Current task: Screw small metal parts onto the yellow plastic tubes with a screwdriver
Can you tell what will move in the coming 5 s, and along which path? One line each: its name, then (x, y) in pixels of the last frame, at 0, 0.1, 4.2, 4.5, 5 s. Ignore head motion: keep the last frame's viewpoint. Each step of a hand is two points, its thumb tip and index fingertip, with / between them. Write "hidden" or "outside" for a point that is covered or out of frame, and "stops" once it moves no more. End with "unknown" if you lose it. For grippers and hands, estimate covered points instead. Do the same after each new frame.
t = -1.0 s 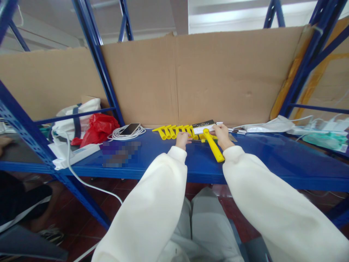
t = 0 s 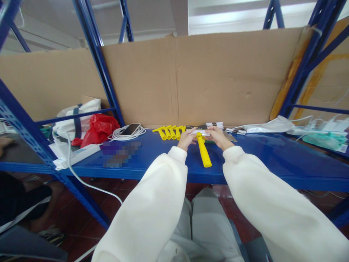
yellow scraper with black-and-white sleeve: (203, 148) (201, 149) (289, 141) (300, 144) (300, 144)
left hand: (198, 134)/(196, 127) (196, 134)/(195, 128) (198, 143)/(202, 140) (184, 134)/(188, 133) (166, 136)/(166, 133)
right hand: (203, 132)/(207, 128) (203, 132)/(207, 129) (294, 141)/(295, 140) (247, 114)/(244, 113) (228, 130)/(223, 129)

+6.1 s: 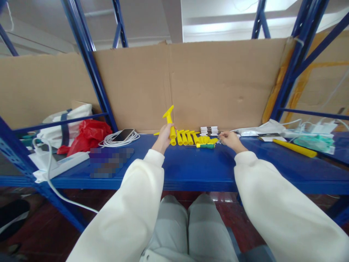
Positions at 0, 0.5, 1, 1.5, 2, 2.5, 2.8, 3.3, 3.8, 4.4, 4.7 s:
yellow T-shaped plastic handle: (170, 125) (174, 131) (178, 136) (182, 142) (186, 144) stops
flat metal blade: hidden hidden hidden hidden hidden hidden hidden hidden (226, 136) (194, 141) (196, 143)
left hand: (174, 124)/(172, 124) (176, 132)/(176, 130) (181, 137)/(179, 133) (188, 140)/(187, 139) (192, 146)/(190, 144) stops
right hand: (220, 137)/(216, 138) (220, 138)/(216, 137) (221, 138)/(217, 138) (226, 141)/(228, 141) (221, 141)/(224, 142) (218, 137)/(225, 141) (219, 138)/(225, 140) (219, 138)/(225, 140) (219, 132)/(223, 138) (196, 148)/(200, 148) (197, 151)/(203, 151)

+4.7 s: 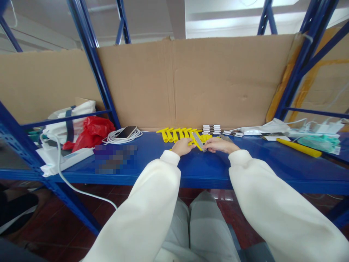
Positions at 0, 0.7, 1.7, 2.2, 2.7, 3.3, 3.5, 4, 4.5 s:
left hand: (194, 145)/(193, 143) (195, 146)/(194, 144) (196, 145)/(200, 141) (195, 141)/(199, 136) (196, 144)/(200, 139) stops
right hand: (199, 149)/(205, 149) (198, 147)/(205, 147) (200, 149)/(205, 148) (218, 133)/(215, 135) unknown

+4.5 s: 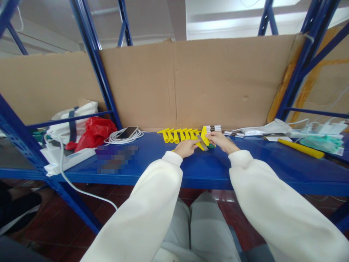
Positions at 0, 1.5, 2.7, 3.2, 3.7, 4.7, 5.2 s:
yellow plastic clamp plate: (205, 135) (202, 143) (203, 148) (204, 148) (204, 149) (206, 151) (207, 151)
left hand: (196, 145)/(201, 141) (197, 145)/(201, 136) (199, 148)/(203, 145) (199, 148)/(203, 144) (199, 149)/(203, 145) (202, 151)/(205, 149) (202, 150)/(207, 148)
right hand: (202, 136)/(206, 139) (220, 132)/(216, 132) (218, 143)/(214, 145) (212, 146)/(214, 146) unknown

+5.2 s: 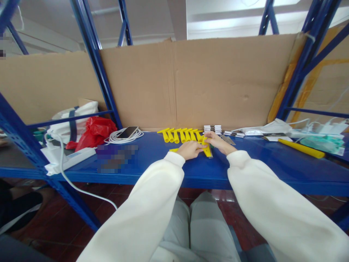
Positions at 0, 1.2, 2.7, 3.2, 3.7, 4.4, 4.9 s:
yellow T-shaped plastic handle: (191, 150) (190, 142) (188, 153) stops
yellow plastic clamp plate: (207, 151) (200, 135) (196, 136) (196, 136) (196, 135) (195, 132) (190, 135)
left hand: (202, 150)/(207, 147) (193, 141)/(197, 132) (196, 144)/(196, 141) (198, 143)/(197, 141) (198, 143)/(198, 141) (199, 139)/(196, 138) (193, 139)/(191, 137)
right hand: (204, 140)/(202, 135) (211, 133)/(210, 134) (221, 141)/(219, 144) (207, 135)/(206, 137) (201, 138)/(203, 140) (201, 134)/(201, 132) (210, 148)/(210, 145)

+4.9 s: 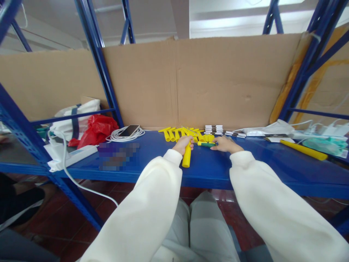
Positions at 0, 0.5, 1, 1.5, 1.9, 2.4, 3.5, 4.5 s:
green and yellow screwdriver: (207, 144) (213, 131) (214, 129) stops
right hand: (211, 148)/(211, 145) (216, 122)/(218, 128) (216, 119)/(220, 127) (216, 119)/(220, 127) (216, 119)/(218, 123) (217, 118)/(221, 125) stops

